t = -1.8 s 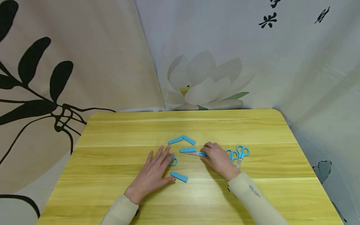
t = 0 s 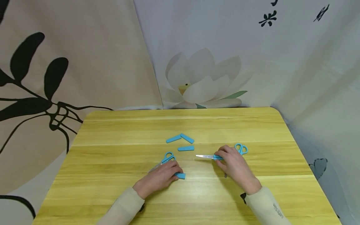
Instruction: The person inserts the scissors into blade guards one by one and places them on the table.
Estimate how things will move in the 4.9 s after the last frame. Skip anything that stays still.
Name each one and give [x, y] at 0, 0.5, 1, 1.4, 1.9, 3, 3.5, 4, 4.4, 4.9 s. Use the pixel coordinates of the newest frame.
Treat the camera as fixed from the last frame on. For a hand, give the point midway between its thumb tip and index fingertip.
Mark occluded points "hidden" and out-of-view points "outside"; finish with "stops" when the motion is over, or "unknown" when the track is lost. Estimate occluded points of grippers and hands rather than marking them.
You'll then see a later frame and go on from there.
blue-handled scissors: [214, 157] [211, 161] [204, 161] [203, 160] [202, 160] [197, 159] stops
blue blade guard: [178, 176] [176, 167] [175, 162] [176, 160] [179, 160] [182, 160] stops
left hand: [177, 176] [176, 168] [174, 162] [174, 161] [176, 160] [179, 160] stops
right hand: [212, 159] [210, 162] [201, 162] [200, 161] [199, 161] [194, 160] stops

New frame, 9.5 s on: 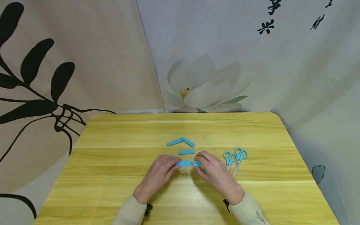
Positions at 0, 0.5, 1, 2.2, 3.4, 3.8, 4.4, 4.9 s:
blue-handled scissors: [194, 164] [193, 163] [193, 163] [193, 163] [192, 163] [192, 164] [189, 163] [177, 161]
blue blade guard: [182, 164] [182, 163] [182, 163] [182, 163] [183, 163] [183, 164] [180, 163] [169, 162]
left hand: [178, 164] [177, 164] [177, 164] [178, 163] [179, 164] [180, 165] [176, 164] [164, 162]

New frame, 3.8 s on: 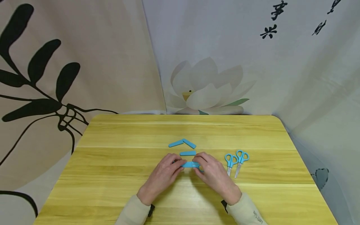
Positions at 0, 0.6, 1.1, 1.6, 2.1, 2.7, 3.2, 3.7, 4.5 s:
blue-handled scissors: [193, 165] [191, 164] [179, 162] [164, 154] [154, 149] stops
blue blade guard: [185, 165] [182, 164] [171, 163] [155, 154] [146, 149] stops
left hand: [182, 166] [177, 165] [166, 163] [151, 155] [144, 149] [143, 149] [145, 146] [147, 152] [146, 155]
right hand: [190, 165] [189, 163] [198, 160] [207, 160] [209, 160] [211, 159] [224, 159] [231, 160] [238, 166]

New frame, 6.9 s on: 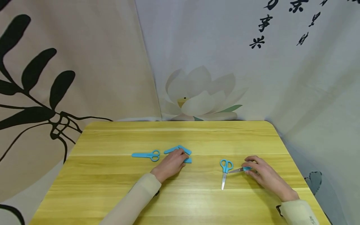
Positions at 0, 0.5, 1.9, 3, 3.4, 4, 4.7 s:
blue-handled scissors: [245, 169] [241, 168] [222, 166] [208, 166] [205, 167] [203, 167] [200, 169]
blue blade guard: [186, 161] [187, 162] [175, 167] [174, 169] [174, 170] stops
left hand: [184, 161] [184, 162] [172, 167] [170, 169] [171, 170] stops
right hand: [240, 170] [238, 169] [218, 167] [205, 168] [202, 168] [200, 169] [197, 169]

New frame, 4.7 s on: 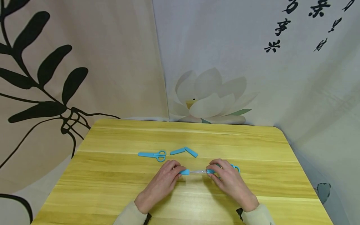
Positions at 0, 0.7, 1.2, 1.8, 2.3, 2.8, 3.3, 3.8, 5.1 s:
blue-handled scissors: [208, 172] [205, 172] [204, 173] [202, 173] [201, 173] [200, 173] stops
right hand: [204, 173] [202, 173] [201, 174] [198, 174] [197, 174] [196, 175] stops

